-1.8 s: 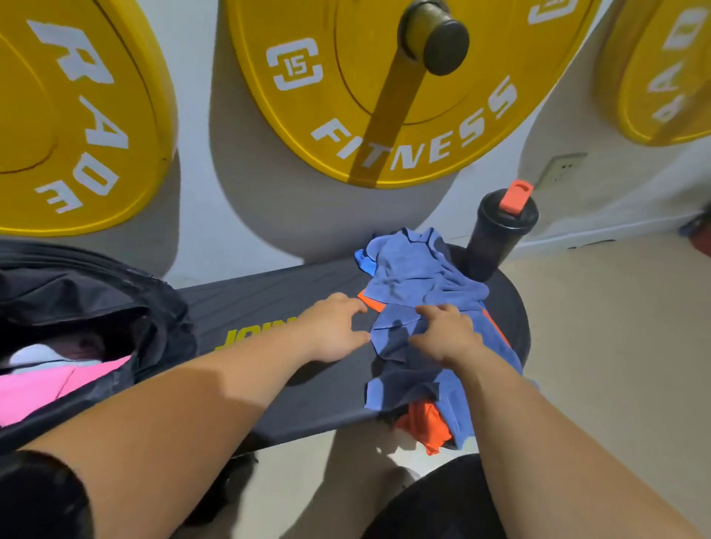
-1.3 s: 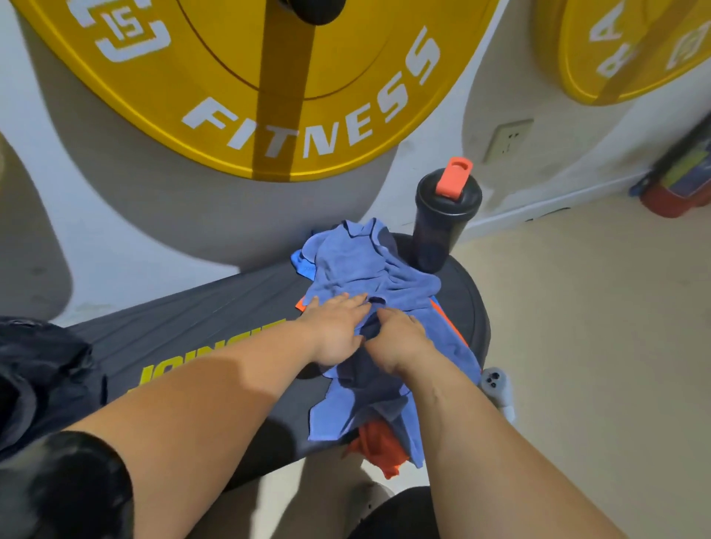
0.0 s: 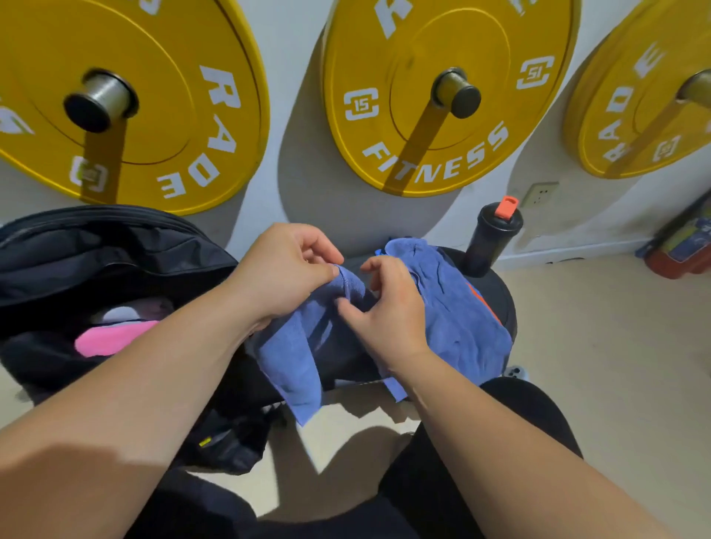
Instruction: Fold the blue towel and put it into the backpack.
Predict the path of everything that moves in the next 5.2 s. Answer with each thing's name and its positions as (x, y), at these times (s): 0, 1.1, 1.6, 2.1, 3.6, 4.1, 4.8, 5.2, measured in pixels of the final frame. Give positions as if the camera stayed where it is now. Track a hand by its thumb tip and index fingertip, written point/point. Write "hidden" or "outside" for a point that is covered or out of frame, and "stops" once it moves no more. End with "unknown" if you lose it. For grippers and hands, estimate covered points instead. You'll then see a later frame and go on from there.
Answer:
blue towel: (317, 339) (337, 323) (354, 365) (384, 378) (378, 314) (391, 311) (405, 303) (411, 309)
left hand: (332, 269)/(338, 264) (216, 281)/(230, 292) (256, 307)/(221, 326) (275, 323)/(269, 334) (349, 325)/(331, 305) (319, 337)/(304, 316) (332, 309)/(326, 283) (367, 351)/(360, 338)
right hand: (338, 300)/(362, 272) (428, 265)/(440, 271) (526, 329)/(527, 330) (509, 297)/(505, 305) (417, 285)/(428, 261) (351, 330)/(348, 303) (369, 289)/(363, 281) (369, 302)/(360, 310)

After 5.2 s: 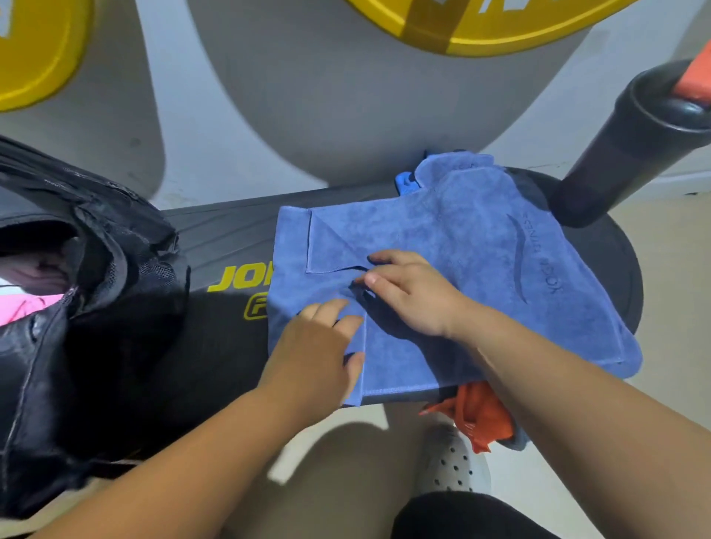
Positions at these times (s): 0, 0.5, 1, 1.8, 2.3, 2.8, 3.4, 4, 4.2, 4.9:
blue towel: (444, 289) (419, 301) (426, 277) (433, 293) (450, 287) (403, 297) (367, 285) (338, 296) (346, 306) (345, 299)
left hand: (359, 359)/(353, 330) (326, 390)/(324, 387) (410, 339)/(401, 353) (460, 384)/(458, 375) (333, 345)/(304, 363) (336, 366)/(311, 374) (259, 375)/(248, 381) (360, 366)/(334, 361) (395, 406)/(364, 372) (381, 367)/(379, 372)
right hand: (369, 276)/(357, 283) (336, 277)/(338, 246) (395, 182)/(393, 188) (439, 236)/(450, 206) (356, 296)/(359, 261) (299, 255)/(308, 243) (247, 251)/(269, 231) (345, 246)/(353, 226) (364, 255)/(362, 240) (362, 207)/(363, 218)

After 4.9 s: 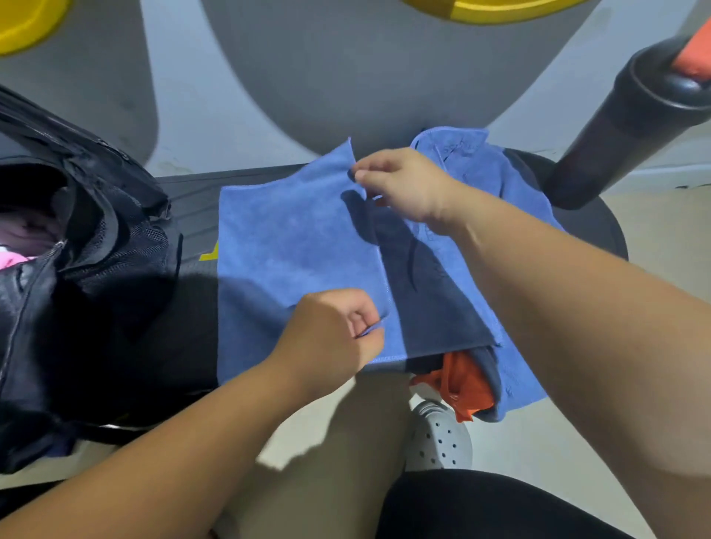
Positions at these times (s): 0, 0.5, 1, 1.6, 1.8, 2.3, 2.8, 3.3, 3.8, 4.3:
blue towel: (339, 267) (365, 263) (372, 268) (378, 266) (381, 262) (372, 279) (377, 282) (378, 279) (370, 259) (358, 286)
left hand: (373, 334)/(371, 337) (431, 332)/(433, 339) (477, 325)/(474, 333) (502, 337)/(486, 330) (415, 274)/(399, 257) (351, 238)/(303, 190) (313, 199)/(293, 176) (303, 191)/(287, 179) (290, 160)/(284, 160) (253, 260)/(263, 259)
right hand: (360, 176)/(360, 189) (418, 200)/(404, 195) (456, 179)/(452, 192) (449, 195)/(446, 182) (404, 216)/(413, 183) (379, 225)/(387, 185) (429, 163)/(419, 157) (426, 164)/(423, 166) (434, 153)/(439, 154) (457, 250)/(456, 252)

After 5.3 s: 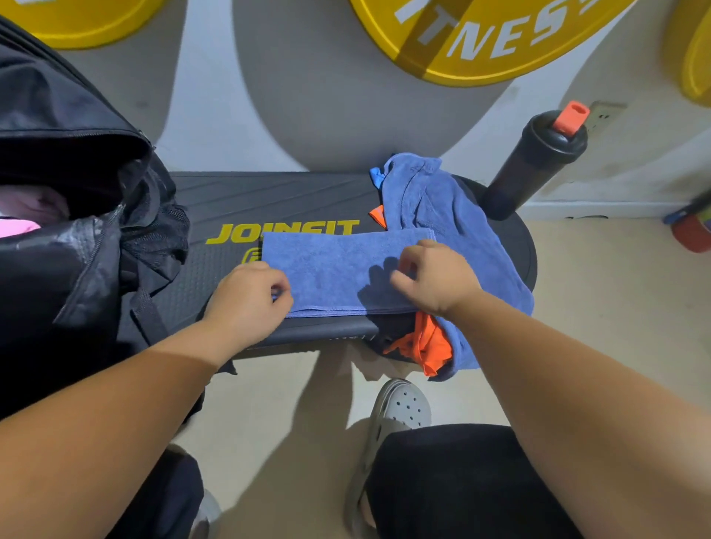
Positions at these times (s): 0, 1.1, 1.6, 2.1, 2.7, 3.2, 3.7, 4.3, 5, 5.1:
blue towel: (344, 272) (350, 273) (345, 272) (342, 272) (360, 266) (367, 268) (360, 267) (354, 267) (339, 288) (340, 288)
left hand: (284, 293)/(285, 296) (298, 267)/(279, 227) (295, 271)/(276, 230) (265, 270)/(262, 218) (353, 253)/(361, 196) (376, 245)/(383, 226) (358, 270)/(342, 233) (346, 280)/(331, 250) (330, 286)/(302, 241) (331, 294)/(305, 240)
right hand: (394, 275)/(404, 274) (321, 263)/(344, 224) (320, 266)/(345, 230) (315, 265)/(345, 233) (393, 258)/(394, 221) (402, 263)/(407, 226) (370, 277)/(378, 235) (360, 274)/(346, 241) (368, 296)/(356, 268) (373, 292)/(359, 270)

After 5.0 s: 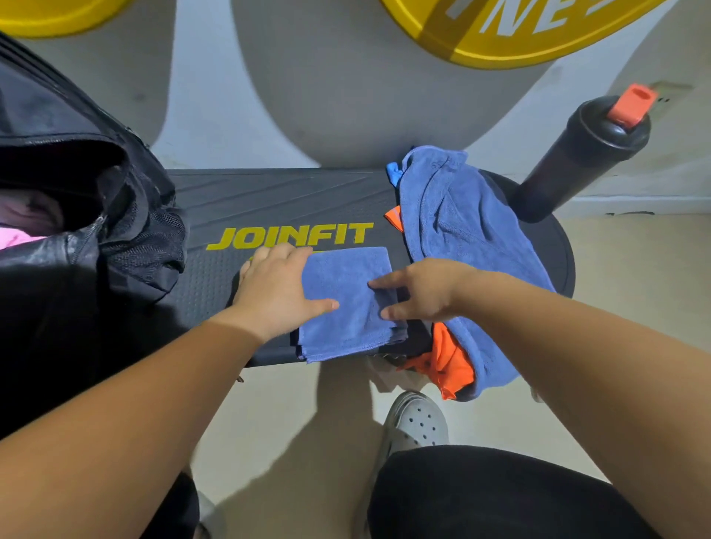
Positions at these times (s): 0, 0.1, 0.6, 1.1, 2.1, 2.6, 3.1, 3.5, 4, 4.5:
blue towel: (349, 302) (350, 302) (348, 305) (346, 271) (345, 287) (346, 286) (331, 303) (208, 327) outside outside
left hand: (338, 301)/(309, 249) (339, 309)/(312, 247) (336, 302)/(313, 271) (333, 255)/(330, 237) (343, 257)/(336, 227) (339, 265)/(337, 236) (335, 296)/(332, 258) (223, 347)/(260, 227) outside outside
right hand: (381, 314)/(368, 279) (386, 309)/(372, 282) (356, 303)/(352, 239) (363, 270)/(364, 238) (348, 274)/(356, 239) (350, 271)/(358, 237) (350, 296)/(355, 252) (254, 281)/(244, 249) outside outside

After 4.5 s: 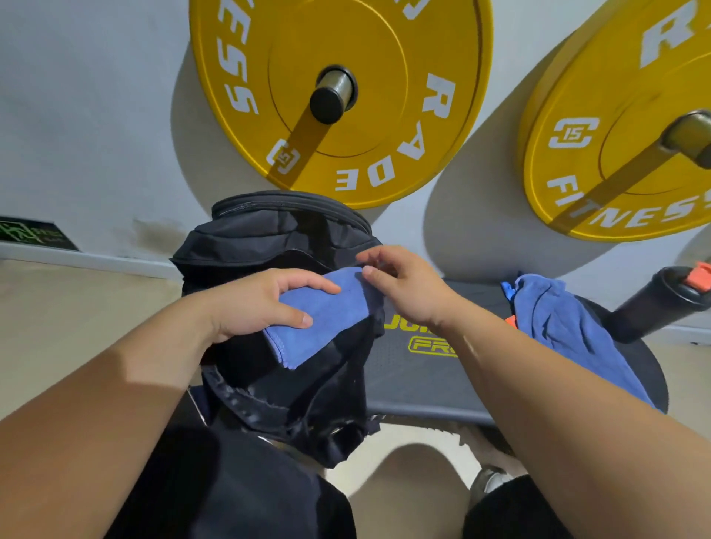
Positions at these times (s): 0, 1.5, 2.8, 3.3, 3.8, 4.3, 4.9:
blue towel: (569, 333) (569, 333) (569, 333) (590, 356) (623, 353) (576, 378) (527, 397)
left hand: (312, 321)/(339, 289) (314, 315)/(327, 288) (533, 369)/(526, 343) (545, 371)/(544, 368) (582, 336)/(582, 336) (575, 311)/(576, 317) (530, 363)/(504, 375)
right hand: (363, 270)/(356, 259) (381, 242)/(365, 190) (578, 387)/(573, 371) (584, 394)/(595, 397) (596, 373)/(582, 360) (630, 360)/(629, 348) (555, 381)/(570, 380)

